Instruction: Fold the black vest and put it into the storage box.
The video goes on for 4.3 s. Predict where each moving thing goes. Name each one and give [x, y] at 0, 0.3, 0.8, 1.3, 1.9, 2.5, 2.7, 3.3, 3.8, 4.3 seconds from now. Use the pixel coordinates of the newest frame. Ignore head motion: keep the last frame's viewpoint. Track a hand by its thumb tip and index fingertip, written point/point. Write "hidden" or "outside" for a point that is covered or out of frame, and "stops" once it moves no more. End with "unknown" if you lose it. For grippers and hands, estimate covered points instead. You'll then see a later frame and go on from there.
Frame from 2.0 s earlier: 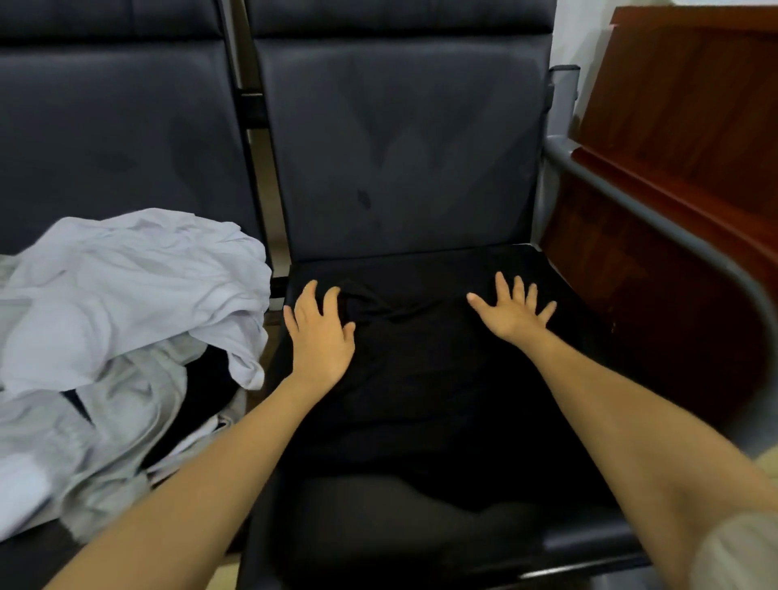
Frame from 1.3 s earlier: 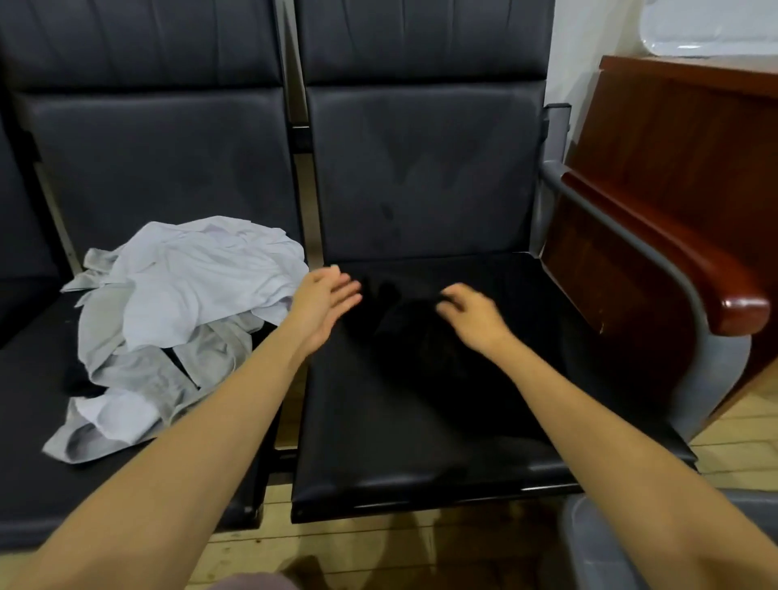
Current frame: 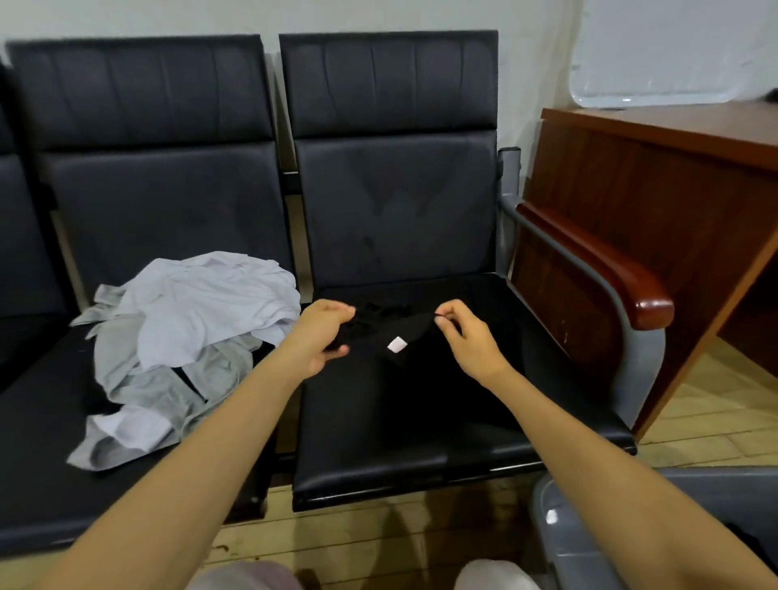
black vest: [413, 365] [374, 434] [403, 420] [410, 403] [420, 397] [415, 415] [420, 418] [428, 402] [433, 375] [435, 368]
left hand: [352, 309]/[352, 309] [334, 423]/[316, 420] [378, 452]/[367, 434] [453, 470]/[442, 447] [437, 407]/[442, 442] [341, 432]/[330, 422] [385, 437]/[373, 411] [382, 353]/[368, 335] [386, 318]/[386, 308] [410, 352]/[395, 330]
right hand: [436, 318]/[433, 320] [438, 383]/[435, 376] [474, 415]/[488, 388] [496, 412]/[555, 399] [514, 360]/[528, 361] [465, 405]/[473, 395] [458, 401]/[468, 392] [447, 343]/[463, 327] [442, 303]/[442, 295] [445, 336]/[449, 321]

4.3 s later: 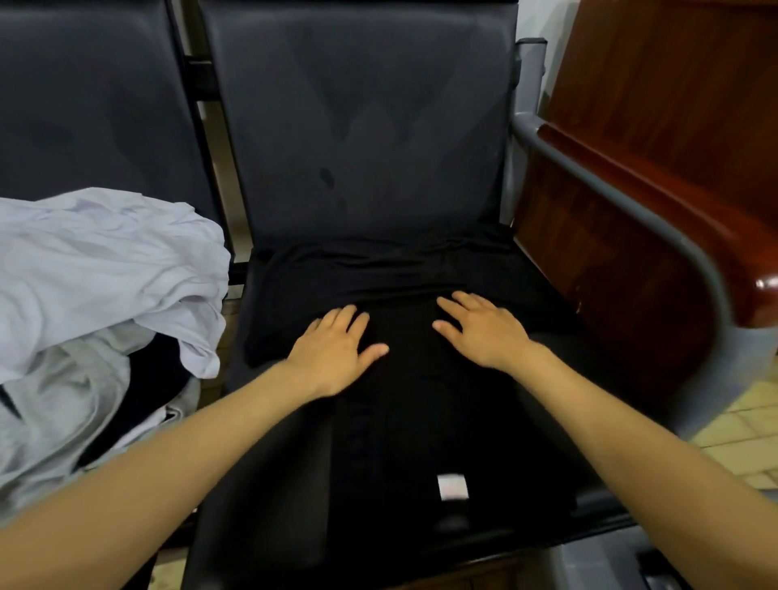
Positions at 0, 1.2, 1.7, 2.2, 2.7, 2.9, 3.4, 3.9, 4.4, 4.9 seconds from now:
black vest: [419, 365] [448, 501] outside [417, 364] [402, 379] [411, 372] [419, 432] [429, 424] [425, 430] [417, 436]
left hand: [384, 345]/[364, 309] [310, 499]/[303, 540] [263, 472]/[295, 456] [324, 227]/[327, 228] [340, 286]/[327, 268] [370, 367]/[357, 338] [350, 530]/[336, 453] [280, 503]/[267, 477] [238, 516]/[223, 455] [241, 518]/[217, 510]
right hand: [435, 320]/[440, 294] [625, 471]/[621, 468] [724, 464]/[685, 431] [466, 229]/[465, 220] [445, 274]/[458, 250] [437, 324]/[442, 313] [512, 474]/[512, 424] [579, 466]/[589, 443] [596, 457]/[581, 408] [366, 465]/[367, 437]

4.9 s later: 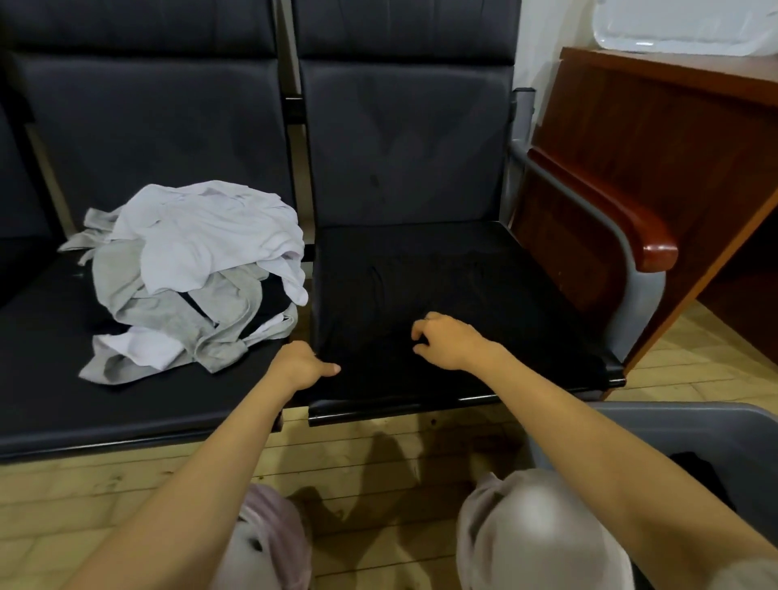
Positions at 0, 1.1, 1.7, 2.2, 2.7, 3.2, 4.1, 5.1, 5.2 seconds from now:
black vest: [444, 328] [451, 311] [462, 329] [457, 332] [436, 326] [434, 318] [439, 324] [435, 313] [429, 317]
left hand: [340, 368]/[321, 369] [382, 335]/[375, 326] [535, 365]/[536, 352] [570, 384]/[574, 368] [512, 332]/[504, 283] [473, 354]/[455, 354] [435, 400]/[438, 364] [384, 268]/[386, 261] [381, 263]/[372, 265]
right hand: [413, 343]/[412, 333] [378, 243]/[384, 234] [514, 282]/[514, 269] [520, 281]/[525, 265] [489, 250]/[495, 239] [425, 270]/[421, 264] [500, 401]/[482, 373] [490, 262]/[481, 260] [480, 263]/[476, 261]

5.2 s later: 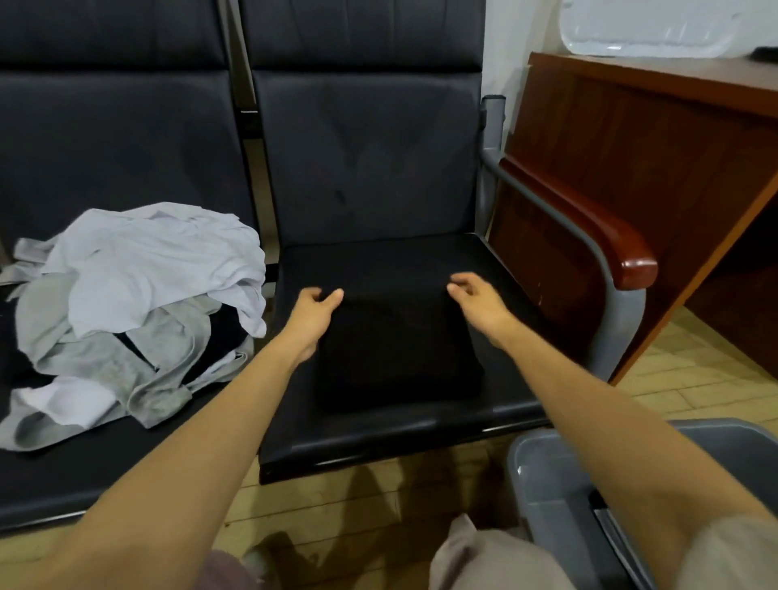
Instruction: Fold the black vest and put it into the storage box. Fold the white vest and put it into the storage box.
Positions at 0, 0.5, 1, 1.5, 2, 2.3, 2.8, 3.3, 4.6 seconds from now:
black vest: [396, 347] [397, 349] [390, 343] [394, 365] [407, 416] [555, 476] [733, 564] [728, 557] [683, 520]
left hand: [341, 291]/[332, 292] [341, 324]/[347, 305] [338, 315]/[329, 300] [379, 364]/[369, 336] [367, 389]/[339, 390] [489, 389]/[464, 347] [672, 498]/[705, 488] [656, 502]/[680, 486] [243, 352]/[239, 337]
right hand: [449, 285]/[445, 282] [441, 307]/[431, 290] [440, 301]/[448, 280] [413, 354]/[414, 326] [463, 399]/[476, 379] [614, 439]/[612, 416] outside outside [331, 348]/[322, 316]

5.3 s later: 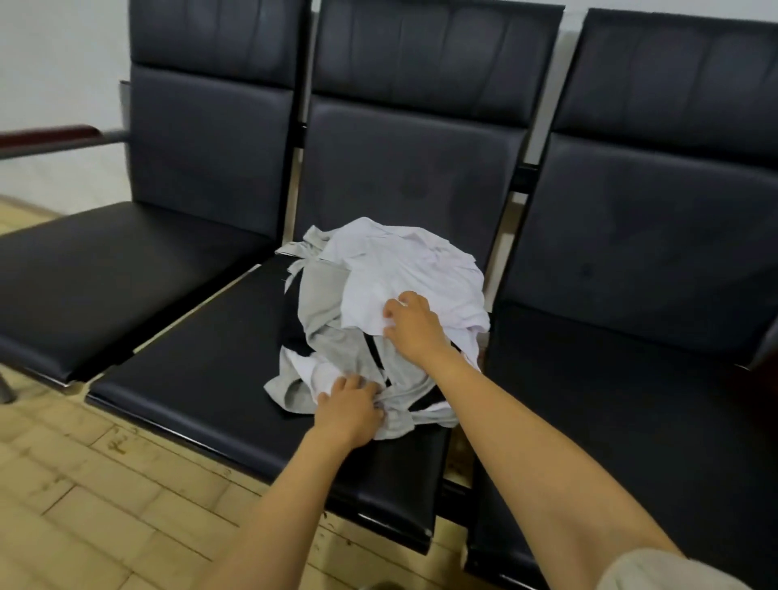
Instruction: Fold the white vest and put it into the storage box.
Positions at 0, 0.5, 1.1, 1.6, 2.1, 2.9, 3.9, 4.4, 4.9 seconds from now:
white vest: [407, 280] [437, 298] [581, 453] [588, 519] [596, 482] outside [629, 518] [617, 501] [609, 474]
left hand: [381, 400]/[377, 379] [452, 370]/[461, 307] [724, 521]/[716, 532] [574, 554]/[568, 475] [563, 470]/[549, 469] outside [581, 422]/[571, 389] [615, 416]/[601, 401] [583, 358]/[574, 332]
right hand: [391, 326]/[389, 311] [485, 362]/[496, 379] outside [663, 535]/[661, 493] [747, 533]/[757, 523] unknown

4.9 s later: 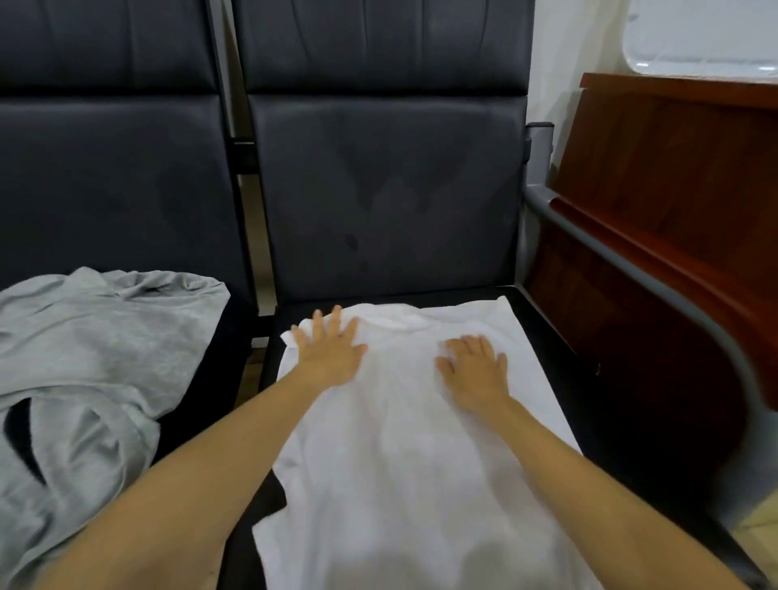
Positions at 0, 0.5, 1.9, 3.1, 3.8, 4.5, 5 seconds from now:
white vest: [419, 450] [414, 450] [429, 444] [414, 419] [415, 462] [406, 551] outside
left hand: [362, 341]/[352, 315] [328, 340]/[311, 328] [372, 390]/[352, 360] [373, 427]/[372, 388] [375, 510]/[339, 550] outside outside/[254, 527]
right hand: [444, 354]/[449, 337] [432, 359]/[447, 333] [431, 331]/[440, 310] [459, 404]/[458, 372] [568, 467]/[567, 486] outside outside

